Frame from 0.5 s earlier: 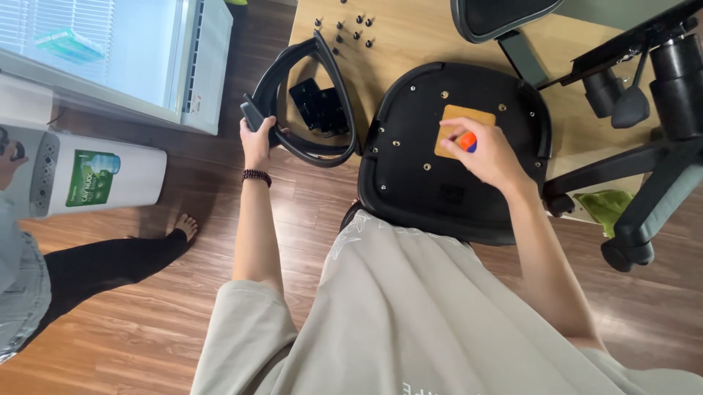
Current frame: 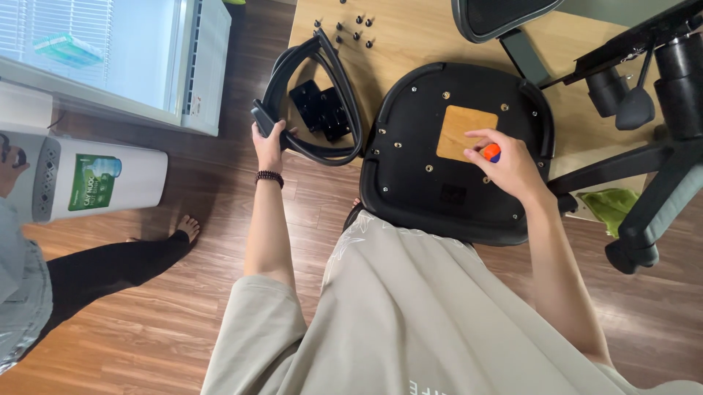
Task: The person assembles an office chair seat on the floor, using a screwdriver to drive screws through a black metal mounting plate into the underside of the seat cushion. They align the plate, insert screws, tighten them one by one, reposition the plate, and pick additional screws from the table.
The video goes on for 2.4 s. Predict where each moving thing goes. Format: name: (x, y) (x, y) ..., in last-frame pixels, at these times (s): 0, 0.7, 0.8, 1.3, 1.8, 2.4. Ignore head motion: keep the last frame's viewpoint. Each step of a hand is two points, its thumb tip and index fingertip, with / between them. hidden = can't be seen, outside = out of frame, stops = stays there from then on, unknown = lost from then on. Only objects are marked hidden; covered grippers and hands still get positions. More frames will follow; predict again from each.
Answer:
orange and blue screwdriver: (489, 153) (482, 156) (480, 158) (494, 189) (601, 144) (508, 146)
black loop armrest: (278, 81) (279, 83) (279, 83) (290, 72) stops
left hand: (282, 121)/(270, 116) (286, 125)/(264, 134) (287, 125)/(263, 133) (262, 177)/(257, 182) (345, 166)/(345, 173) (398, 182)/(401, 163)
right hand: (466, 153)/(468, 136) (461, 159)/(462, 142) (460, 159)/(460, 142) (470, 152)/(476, 145) (602, 121)/(609, 85) (511, 140)/(525, 103)

